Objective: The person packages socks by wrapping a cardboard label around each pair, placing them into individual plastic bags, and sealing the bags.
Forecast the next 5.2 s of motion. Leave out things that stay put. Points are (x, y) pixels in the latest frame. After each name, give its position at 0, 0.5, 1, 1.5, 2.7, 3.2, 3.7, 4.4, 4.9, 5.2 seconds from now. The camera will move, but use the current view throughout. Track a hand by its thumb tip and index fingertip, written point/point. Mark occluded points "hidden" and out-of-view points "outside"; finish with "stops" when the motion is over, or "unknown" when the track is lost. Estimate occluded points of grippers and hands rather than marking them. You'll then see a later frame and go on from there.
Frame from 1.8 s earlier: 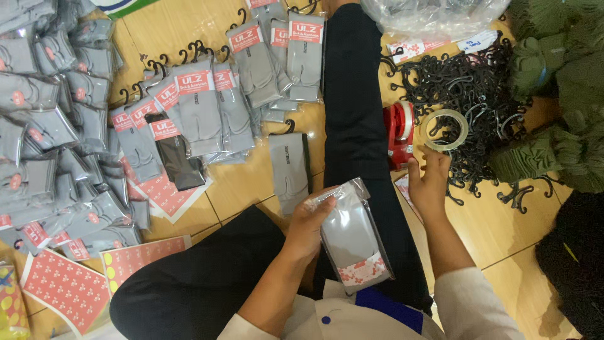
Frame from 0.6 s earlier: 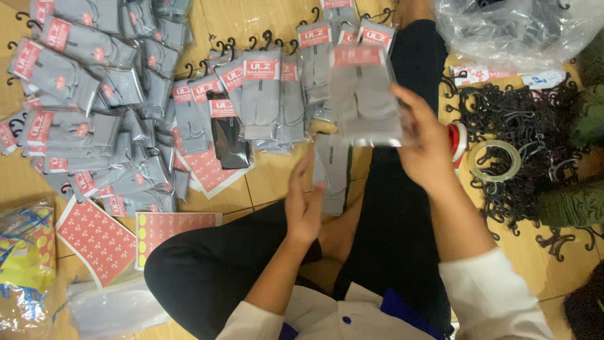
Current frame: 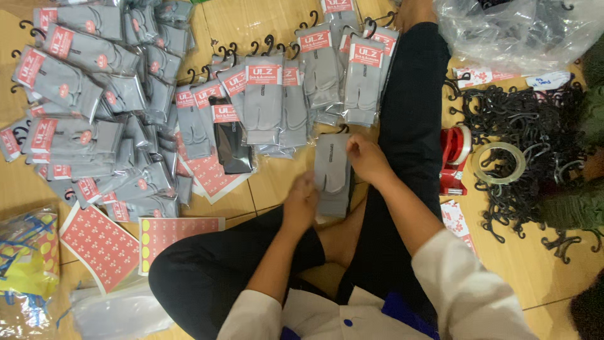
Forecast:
gray socks on a black hook: (332, 175) (333, 177) (334, 180) (379, 217) (393, 258) (395, 258) (394, 260) (395, 259) (404, 255) (407, 258)
red and white floral label strip: hidden hidden hidden hidden (499, 212) (467, 255) (405, 237) (398, 232) (406, 235) (406, 238)
left hand: (316, 187)/(313, 171) (329, 207)/(325, 189) (322, 191)/(318, 175) (380, 224)/(368, 185) (397, 236)/(390, 221) (399, 238)/(393, 231) (393, 239)/(388, 223) (395, 236)/(390, 244) (402, 238)/(396, 240) (401, 232)/(404, 217)
right hand: (347, 150)/(347, 146) (345, 147)/(352, 139) (347, 152)/(352, 142) (378, 236)/(381, 206) (491, 239)/(498, 237) (479, 251)/(478, 247) (428, 238)/(425, 218) (413, 235)/(422, 206) (409, 238)/(440, 212) (413, 242)/(438, 210)

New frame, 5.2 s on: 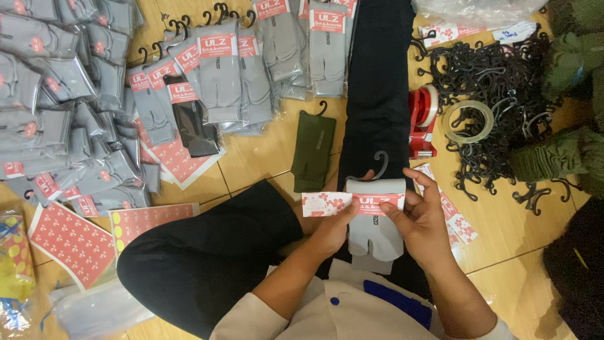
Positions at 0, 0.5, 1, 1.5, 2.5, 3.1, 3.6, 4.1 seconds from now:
gray socks on a black hook: (376, 222) (375, 220) (369, 224) (375, 228) (466, 216) (404, 206) (401, 201) (351, 261)
red and white floral label strip: (376, 203) (375, 202) (374, 207) (376, 217) (474, 199) (399, 176) (398, 174) (338, 246)
clear plastic sleeve bag: hidden hidden hidden hidden hidden (107, 312) (99, 311) (261, 167)
left hand: (368, 197)/(372, 183) (362, 202)/(359, 182) (360, 212)/(363, 207) (372, 236)/(373, 229) (243, 203)/(238, 177) (160, 328)/(152, 316) outside (248, 173)/(234, 173)
right hand: (383, 206)/(406, 173) (381, 206)/(410, 177) (425, 151)/(436, 143) (427, 163)/(429, 166) (453, 218)/(447, 189) (407, 181)/(409, 179) (407, 178)/(408, 171) (356, 243)/(347, 203)

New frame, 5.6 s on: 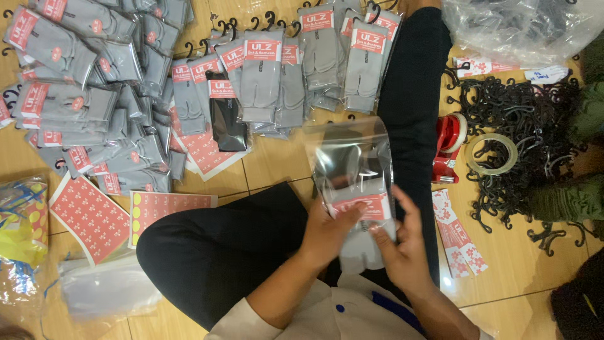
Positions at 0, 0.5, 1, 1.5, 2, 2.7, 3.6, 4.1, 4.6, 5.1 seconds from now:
gray socks on a black hook: (363, 227) (362, 215) (385, 240) (395, 229) (354, 228) (369, 228) (385, 232) (382, 232) (366, 230) (367, 228)
red and white floral label strip: (360, 208) (355, 197) (352, 200) (346, 195) (332, 176) (375, 218) (375, 272) (373, 266) stops
clear plastic sleeve bag: (351, 175) (340, 163) (354, 192) (380, 218) (351, 221) (371, 220) (387, 226) (382, 231) (367, 228) (367, 225)
left hand: (361, 205)/(351, 179) (362, 209)/(359, 199) (318, 200)/(352, 190) (335, 195)/(358, 192) (332, 189)/(343, 182) (370, 218)/(370, 201) (382, 196)/(386, 184) (360, 182)/(366, 200) (366, 186)/(370, 183) (365, 185)/(370, 180)
right hand: (371, 230)/(391, 192) (372, 228)/(387, 190) (377, 238)/(363, 205) (336, 244)/(314, 208) (376, 290)/(382, 296) (391, 188)/(385, 166) (423, 187)/(412, 183) (426, 188)/(412, 201) (451, 170)/(459, 163) (443, 189)/(440, 190)

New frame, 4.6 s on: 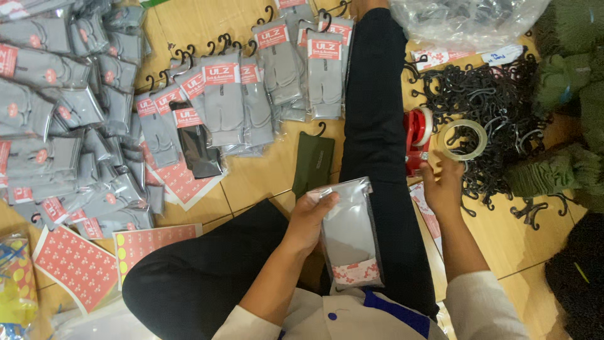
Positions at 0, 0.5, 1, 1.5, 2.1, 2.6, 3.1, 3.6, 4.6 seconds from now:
gray socks on a black hook: (349, 236) (349, 234) (336, 221) (288, 72) stops
olive green socks on a black hook: (313, 167) (313, 167) (313, 167) (313, 167) (306, 175) (369, 249) (369, 247) (371, 249) (378, 240)
red and white floral label strip: (357, 273) (357, 270) (318, 149) (282, 43) stops
red and white floral label strip: hidden hidden hidden hidden (440, 220) (440, 220) (440, 220) (433, 199) (378, 216)
clear plastic sleeve bag: (349, 234) (349, 231) (336, 219) (288, 72) stops
left hand: (341, 194)/(345, 189) (339, 193)/(344, 187) (324, 224)/(332, 201) (277, 195)/(269, 175) (286, 189)/(276, 173) (373, 227)/(356, 192) (369, 210)/(351, 195) (369, 223)/(360, 202) (366, 217)/(369, 216)
right hand: (425, 163)/(432, 154) (422, 181)/(419, 182) (352, 217)/(348, 212) (327, 120)/(319, 89) (311, 155)/(319, 134) (370, 261)/(363, 241) (445, 230)/(458, 226) (437, 215)/(432, 208) (383, 225)/(408, 210)

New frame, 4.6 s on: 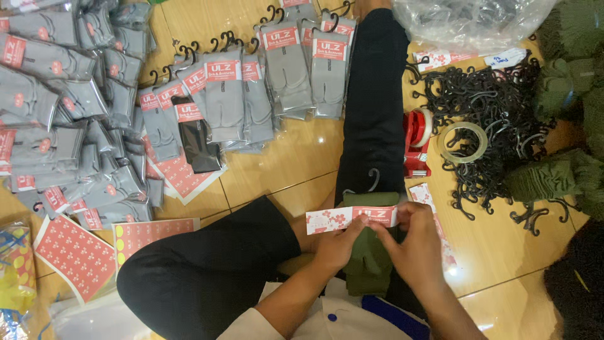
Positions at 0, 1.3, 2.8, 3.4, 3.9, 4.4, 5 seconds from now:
olive green socks on a black hook: (370, 241) (369, 234) (348, 224) (322, 219) (424, 210) (381, 212) (382, 214)
red and white floral label strip: (372, 217) (373, 213) (354, 209) (331, 213) (425, 189) (384, 184) (385, 185)
left hand: (360, 217)/(364, 217) (366, 215)/(365, 202) (348, 222)/(351, 219) (328, 227)/(335, 227) (120, 238)/(122, 232) outside outside
right hand: (376, 227)/(402, 211) (380, 214)/(385, 200) (420, 183)/(418, 183) (354, 210)/(343, 174) (427, 190)/(425, 186) (392, 185)/(398, 182) (393, 186)/(399, 184)

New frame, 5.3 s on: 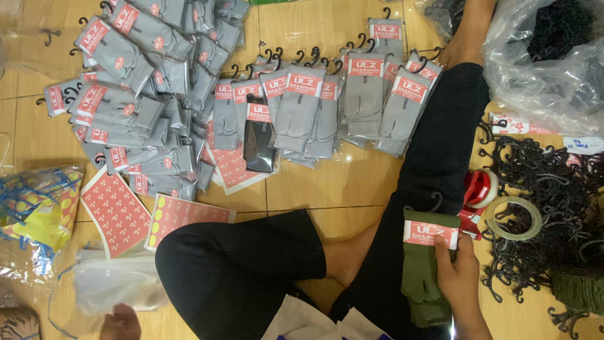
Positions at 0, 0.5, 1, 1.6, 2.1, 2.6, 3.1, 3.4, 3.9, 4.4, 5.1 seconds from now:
olive green socks on a black hook: (428, 265) (417, 260) (393, 259) (371, 258) (369, 259) (367, 257) (364, 259) (359, 252) (353, 237) (356, 240) (355, 251)
red and white floral label strip: (430, 234) (418, 236) (386, 237) (370, 243) (368, 247) (369, 243) (368, 244) (362, 234) (348, 216) (355, 225) (357, 233)
clear plastic sleeve bag: (118, 283) (194, 200) (324, 196) (342, 192) (350, 201) (355, 203) (360, 205) (360, 206) (345, 191) (345, 191) (352, 197)
left hand: (108, 303)/(112, 303) (198, 210)/(179, 200) (320, 190)/(305, 181) (364, 218)/(352, 184) (370, 225)/(357, 188) (368, 230)/(352, 181) (365, 228)/(350, 197) (361, 229)/(347, 201) (354, 230)/(351, 214) (361, 241)/(348, 211) (359, 231)/(345, 212)
right hand: (441, 239)/(446, 235) (435, 242)/(445, 213) (401, 247)/(408, 214) (392, 237)/(386, 225) (389, 237)/(381, 235) (376, 247)/(395, 216) (373, 252)/(392, 222) (368, 257)/(387, 227) (364, 252)/(380, 222) (365, 248)/(384, 214) (364, 249)/(388, 213)

